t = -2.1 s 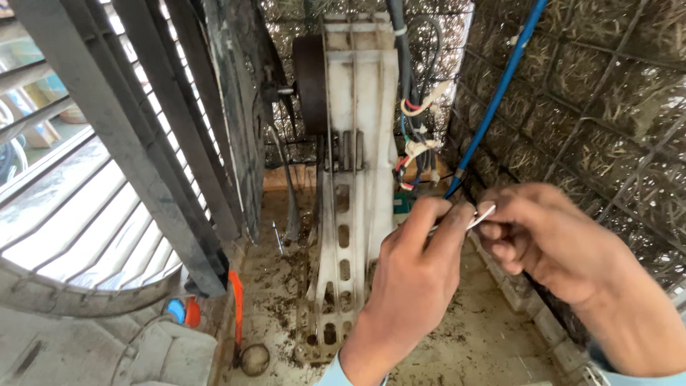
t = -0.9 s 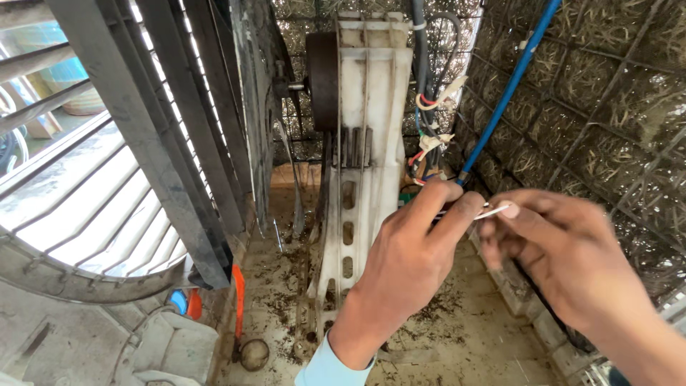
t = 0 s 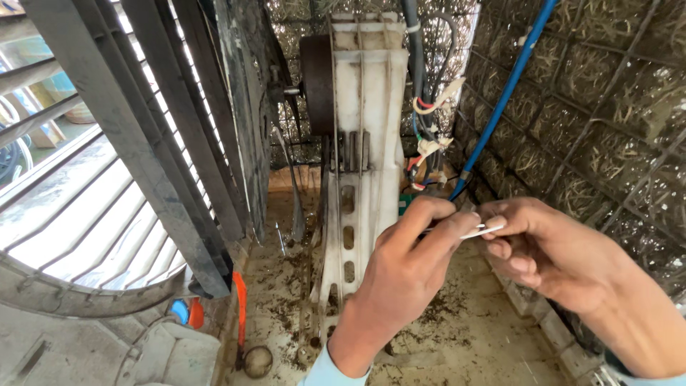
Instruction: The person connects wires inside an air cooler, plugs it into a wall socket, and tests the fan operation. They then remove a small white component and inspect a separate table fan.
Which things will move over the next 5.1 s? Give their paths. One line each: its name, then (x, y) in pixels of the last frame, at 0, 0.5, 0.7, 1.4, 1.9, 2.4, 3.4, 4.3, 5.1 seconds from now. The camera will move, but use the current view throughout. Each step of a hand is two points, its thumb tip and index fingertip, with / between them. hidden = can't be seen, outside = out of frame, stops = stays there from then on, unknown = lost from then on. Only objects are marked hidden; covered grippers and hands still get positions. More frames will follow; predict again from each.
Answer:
white cylindrical capacitor with two leads: (480, 232) (442, 280) (413, 286) (412, 287) (405, 278) (405, 279) (406, 283) (411, 283) (402, 279)
left hand: (462, 234)/(473, 217) (445, 228)/(422, 226) (431, 217)/(425, 221) (414, 194)/(418, 173) (399, 192)/(407, 174) (417, 194)/(420, 181) (418, 197)/(418, 176) (423, 200)/(430, 182) (416, 203)/(423, 184)
right hand: (493, 222)/(495, 233) (458, 186)/(448, 168) (441, 187)/(431, 171) (443, 189)/(434, 173) (436, 180)/(431, 167) (441, 186)/(433, 180) (440, 188)/(435, 170) (453, 192)/(454, 174) (447, 187)/(445, 200)

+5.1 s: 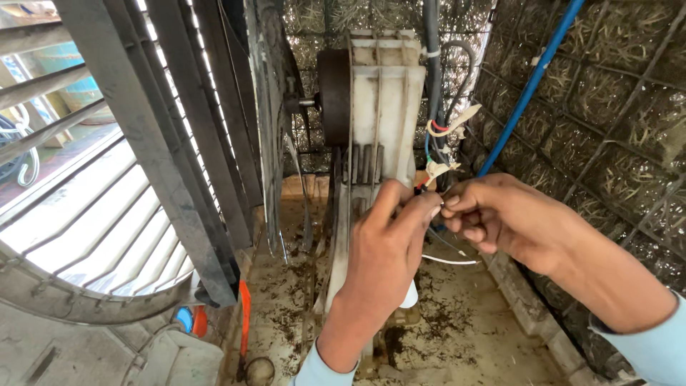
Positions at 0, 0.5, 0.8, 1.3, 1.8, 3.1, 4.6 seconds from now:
white cylindrical capacitor with two leads: (409, 294) (428, 290) (480, 251) (453, 310) (444, 294) (427, 287) (412, 273)
left hand: (426, 217)/(435, 199) (438, 222)/(441, 200) (489, 266)/(474, 230) (459, 229)/(467, 208) (454, 201)/(457, 179) (441, 183)/(442, 169) (446, 185)/(448, 169)
right hand: (457, 203)/(454, 215) (493, 265)/(482, 248) (510, 253)/(502, 235) (498, 217)/(493, 195) (487, 187)/(477, 168) (478, 180)/(474, 159) (473, 180)/(476, 160)

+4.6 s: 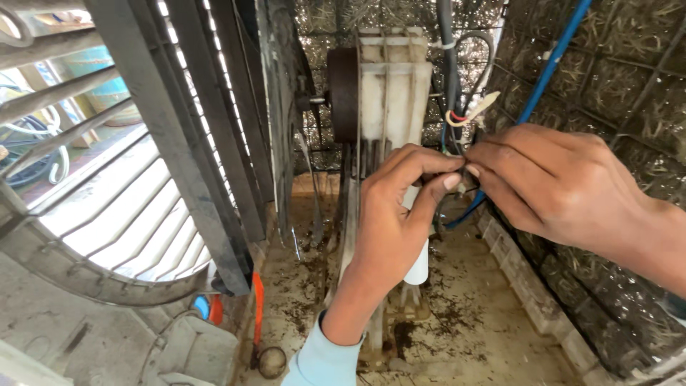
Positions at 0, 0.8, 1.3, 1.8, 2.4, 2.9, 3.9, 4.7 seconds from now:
left hand: (453, 179)/(455, 164) (445, 178)/(446, 166) (457, 182)/(456, 172) (408, 172)/(402, 157) (394, 209)/(387, 187) (440, 320)/(440, 295) outside outside
right hand: (481, 175)/(484, 155) (506, 178)/(474, 155) (492, 170)/(495, 171) (491, 201)/(496, 176) (472, 239)/(471, 208) (509, 296)/(511, 269) outside outside

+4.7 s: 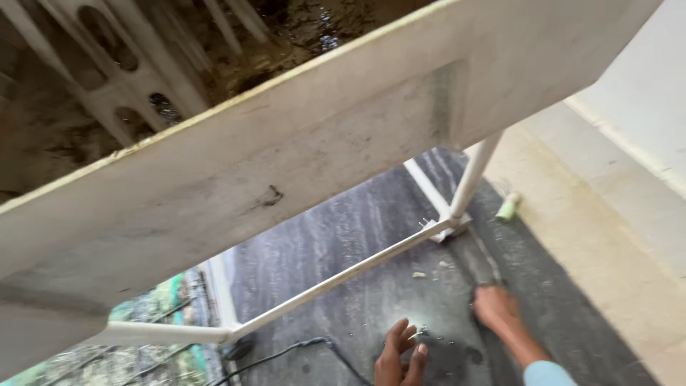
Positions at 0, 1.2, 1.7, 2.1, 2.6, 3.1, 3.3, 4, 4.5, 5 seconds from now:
white plug with black power cord: (435, 231) outside hidden hidden hidden hidden hidden hidden hidden hidden
left hand: (421, 349)/(403, 321) outside unknown
right hand: (482, 295)/(489, 293) outside unknown

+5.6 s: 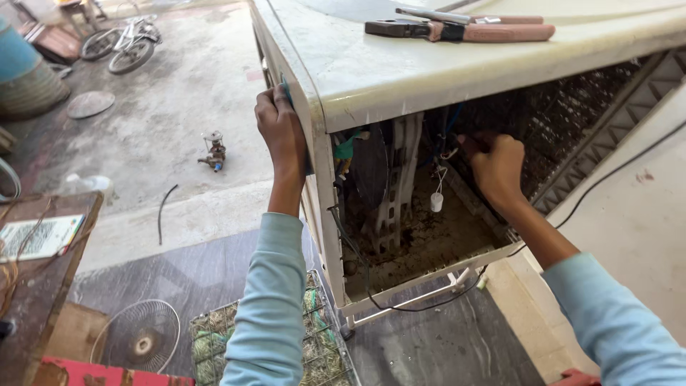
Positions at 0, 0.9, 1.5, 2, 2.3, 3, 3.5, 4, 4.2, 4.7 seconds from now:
blue control knob: (284, 90) (265, 85) (274, 90) (281, 89) (283, 87) (283, 88) (286, 90) (283, 88) stops
left hand: (276, 88)/(283, 95) (259, 89)/(268, 88) (270, 92)/(280, 98) (276, 94)/(284, 92) (278, 92)/(287, 92) (278, 93)/(287, 92) (283, 95)/(285, 85) (278, 93)/(284, 89) stops
right hand: (463, 138)/(472, 139) (438, 105)/(435, 108) (437, 118)/(435, 110) (437, 117)/(437, 111) (439, 117)/(439, 108) (438, 113)/(438, 109) (442, 112)/(442, 108) (444, 108)/(443, 105) (443, 109)/(443, 109) (443, 108)/(443, 103)

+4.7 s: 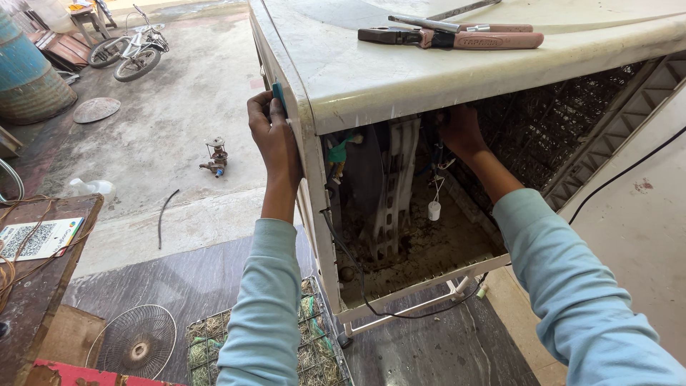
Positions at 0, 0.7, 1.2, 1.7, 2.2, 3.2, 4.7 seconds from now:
right hand: (441, 116)/(442, 111) (445, 115)/(444, 109) (445, 113)/(443, 104) (444, 113)/(443, 104) (446, 113)/(443, 102) (446, 113)/(444, 106) (445, 112)/(445, 89)

